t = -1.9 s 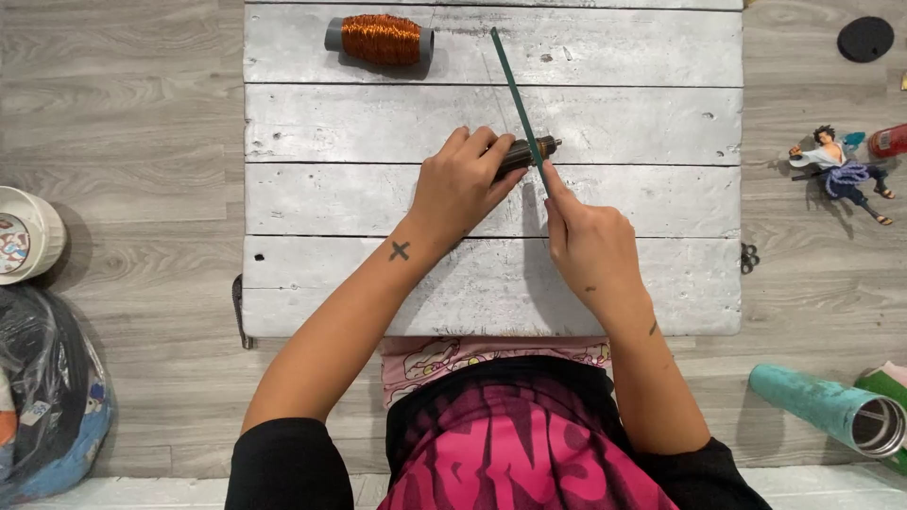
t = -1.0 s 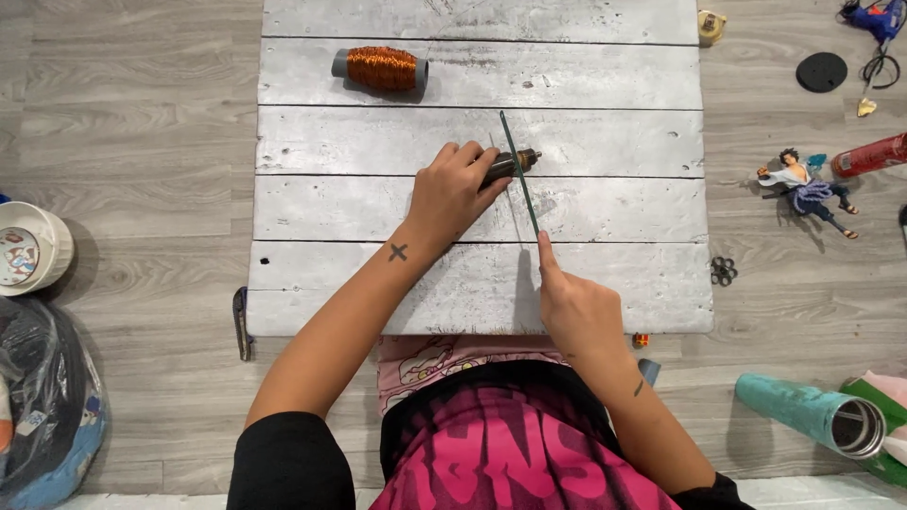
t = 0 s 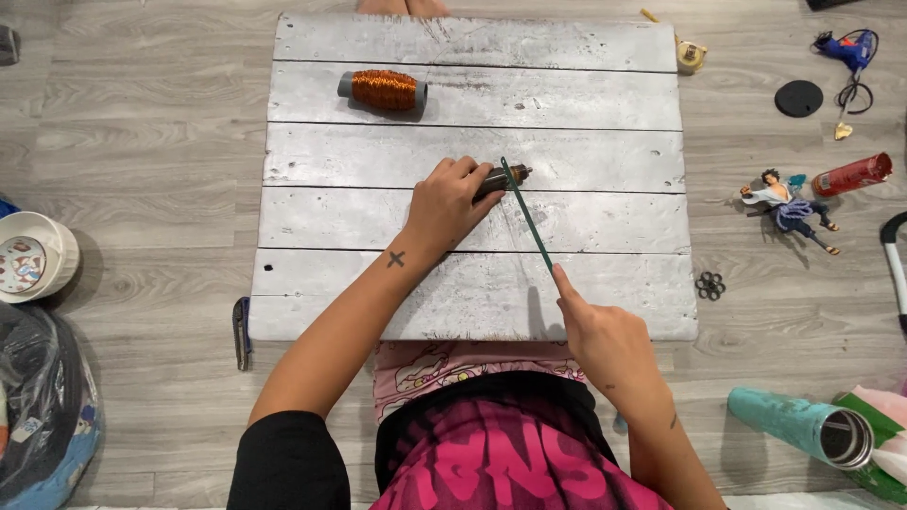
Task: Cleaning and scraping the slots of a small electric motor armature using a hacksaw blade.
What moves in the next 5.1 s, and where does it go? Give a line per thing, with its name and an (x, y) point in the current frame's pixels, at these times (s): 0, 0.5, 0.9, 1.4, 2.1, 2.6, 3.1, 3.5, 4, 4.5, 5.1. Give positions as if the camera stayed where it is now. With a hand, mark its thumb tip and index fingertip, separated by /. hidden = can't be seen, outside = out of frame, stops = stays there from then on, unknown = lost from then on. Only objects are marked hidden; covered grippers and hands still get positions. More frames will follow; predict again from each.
green hacksaw blade: (533, 227) (526, 215) (525, 215) (499, 145) (516, 204) (519, 196) (510, 155) (502, 157) (500, 153) (511, 191) (516, 201)
right hand: (566, 305)/(553, 265) (559, 290)/(543, 252) (561, 293)/(543, 255) (521, 215)/(516, 181) (541, 283)/(530, 244) (552, 268)/(541, 230) (532, 229)/(524, 194) (526, 230)/(518, 195) (525, 224)/(516, 188) (538, 264)/(525, 229) (543, 274)/(530, 238)

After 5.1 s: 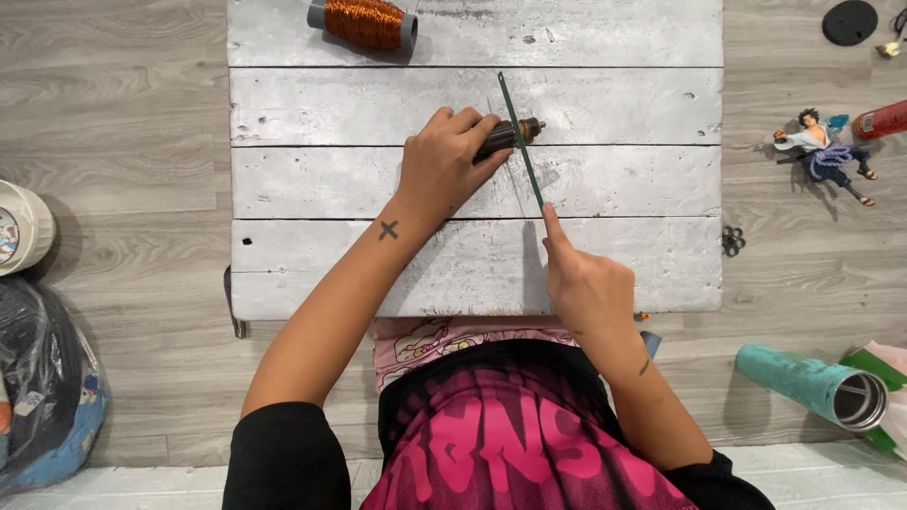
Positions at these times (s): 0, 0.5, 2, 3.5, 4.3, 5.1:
small electric motor armature: (497, 137) (497, 135) (498, 134) (493, 145) (510, 228) (493, 246)
green hacksaw blade: (527, 157) (518, 124) (581, 146) (538, 165) (625, 151) (567, 174)
left hand: (507, 147)/(494, 121) (506, 146)/(493, 119) (518, 148)/(506, 109) (500, 165)/(463, 137) (509, 255)/(466, 251) (506, 264)/(500, 218)
right hand: (556, 242)/(543, 201) (540, 214)/(533, 169) (592, 238)/(596, 184) (594, 257)/(573, 273) (640, 239)/(613, 250) (598, 249)/(578, 262)

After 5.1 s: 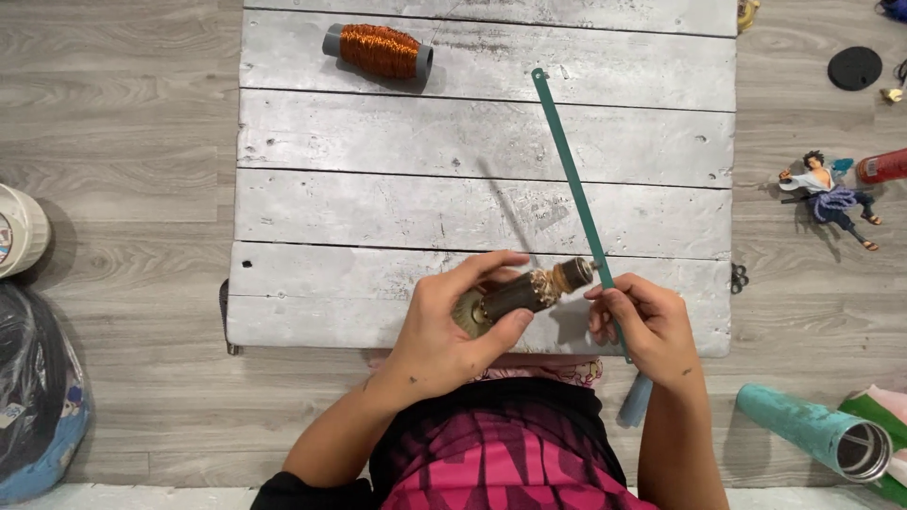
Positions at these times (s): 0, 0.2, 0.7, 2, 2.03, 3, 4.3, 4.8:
small electric motor armature: (514, 296) (514, 275) (503, 290) (513, 307) (513, 307) (486, 310) (499, 299) (501, 295)
green hacksaw blade: (582, 211) (575, 199) (565, 207) (566, 209) (567, 210) (550, 212) (540, 208) (539, 208)
left hand: (528, 317)/(522, 267) (524, 292)/(518, 252) (487, 279)/(500, 261) (512, 318)/(523, 286) (513, 317)/(523, 286) (467, 279)/(515, 289) (482, 263)/(528, 274) (484, 261)/(533, 270)
right hand: (610, 288)/(589, 299) (608, 286)/(589, 297) (604, 288)/(584, 299) (603, 291)/(582, 304) (602, 291)/(582, 303) (593, 291)/(576, 305) (584, 285)/(565, 299) (582, 283)/(564, 296)

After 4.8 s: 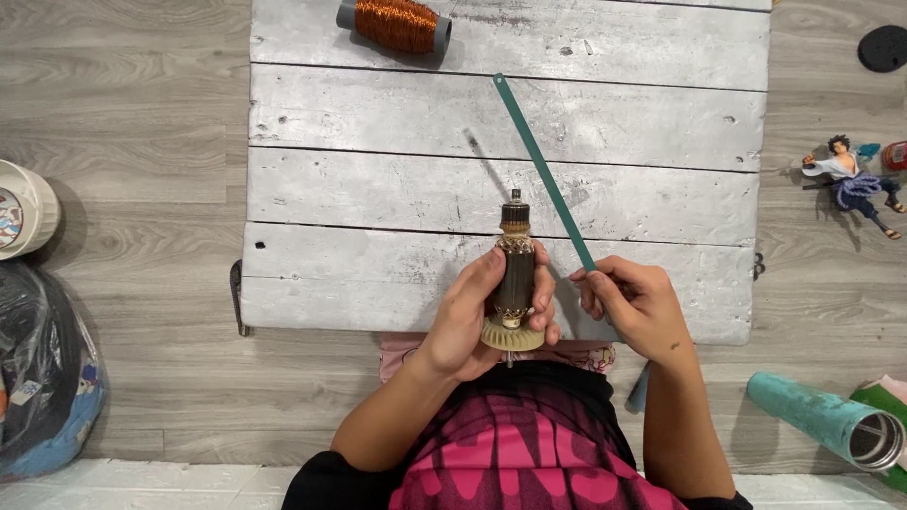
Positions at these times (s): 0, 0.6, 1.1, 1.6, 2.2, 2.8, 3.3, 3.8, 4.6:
small electric motor armature: (514, 282) (526, 322) (515, 326) (500, 336) (515, 242) (519, 161) (523, 152) stops
green hacksaw blade: (553, 191) (555, 189) (556, 188) (555, 188) (576, 160) (564, 117) (551, 136) (556, 196) (551, 189)
left hand: (498, 247)/(548, 257) (516, 318)/(562, 306) (497, 310)/(550, 337) (476, 310)/(511, 362) (541, 259)/(537, 224) (521, 181)/(527, 139) (526, 170)/(524, 133) (531, 163)/(521, 131) (530, 162)/(519, 131)
right hand: (594, 270)/(575, 283) (595, 268)/(579, 279) (596, 267)/(577, 278) (589, 272)/(575, 275) (612, 259)/(589, 229) (581, 246)/(581, 177) (568, 263)/(567, 194) (569, 332)/(573, 257) (568, 320)/(560, 246)

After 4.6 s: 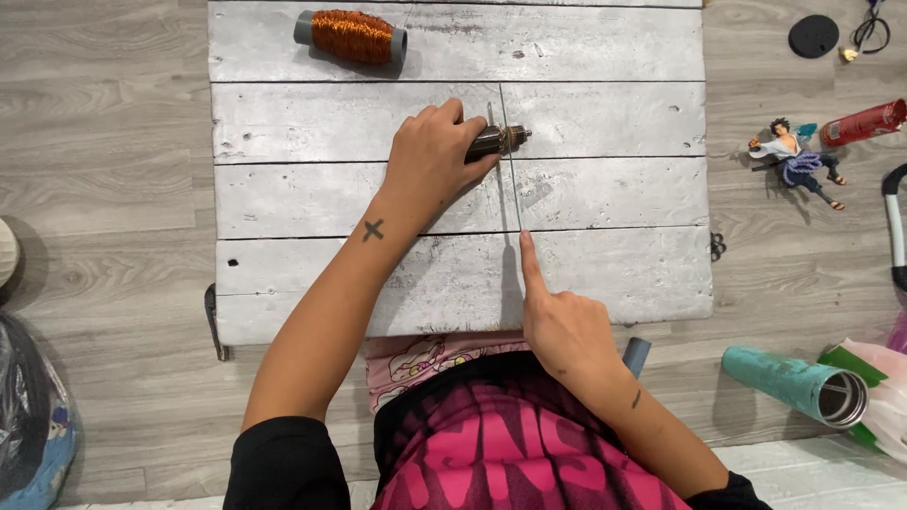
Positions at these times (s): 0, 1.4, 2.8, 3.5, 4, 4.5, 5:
small electric motor armature: (483, 142) (508, 286) (507, 282) (494, 250) (489, 258) (487, 274) (488, 270)
green hacksaw blade: (513, 177) (615, 154) (584, 165) (580, 160) stops
left hand: (491, 155)/(478, 127) (531, 301)/(520, 254) (507, 269)/(510, 273) (476, 241)/(525, 225) (467, 230)/(526, 230) (485, 260)/(520, 277) (471, 250)/(526, 268)
right hand: (543, 301)/(527, 231) (611, 255)/(622, 199) (593, 257)/(593, 206) (588, 254)/(590, 206) stops

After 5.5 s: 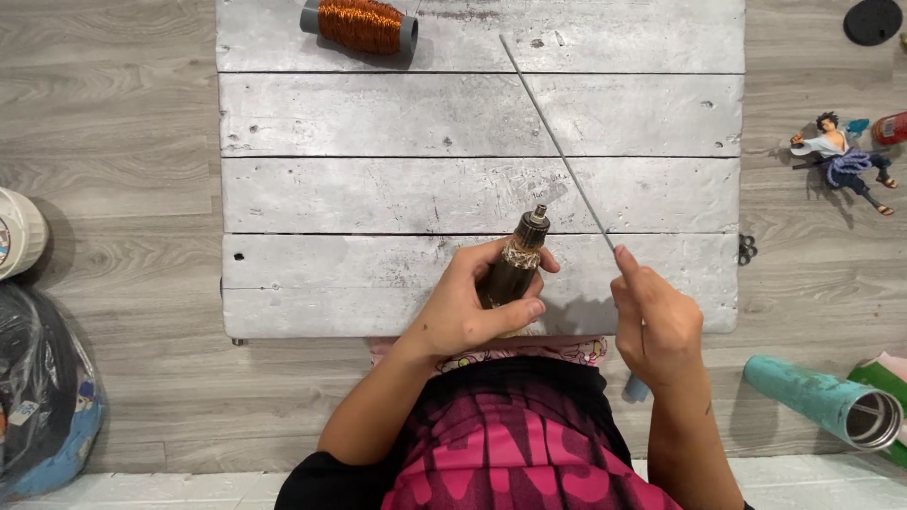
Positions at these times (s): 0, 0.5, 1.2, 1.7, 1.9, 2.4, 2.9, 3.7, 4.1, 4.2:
green hacksaw blade: (570, 167) (475, 261) (482, 272) (481, 286) (478, 294) (478, 283) (487, 268) (480, 274) stops
left hand: (542, 314)/(550, 279) (551, 315)/(548, 276) (549, 301)/(532, 295) (548, 324)/(543, 291) (548, 326)/(535, 303) (552, 310)/(529, 300) (558, 296)/(523, 295) (553, 316)/(546, 288) (558, 312)/(532, 299) (560, 307)/(524, 302)
right hand: (627, 278)/(614, 241) (601, 301)/(560, 291) (585, 319)/(568, 319) (587, 325)/(589, 355) (588, 329)/(577, 356) (585, 317)/(574, 340) (587, 310)/(576, 329) (583, 318)/(580, 349) (585, 318)/(573, 341) (587, 314)/(574, 337)

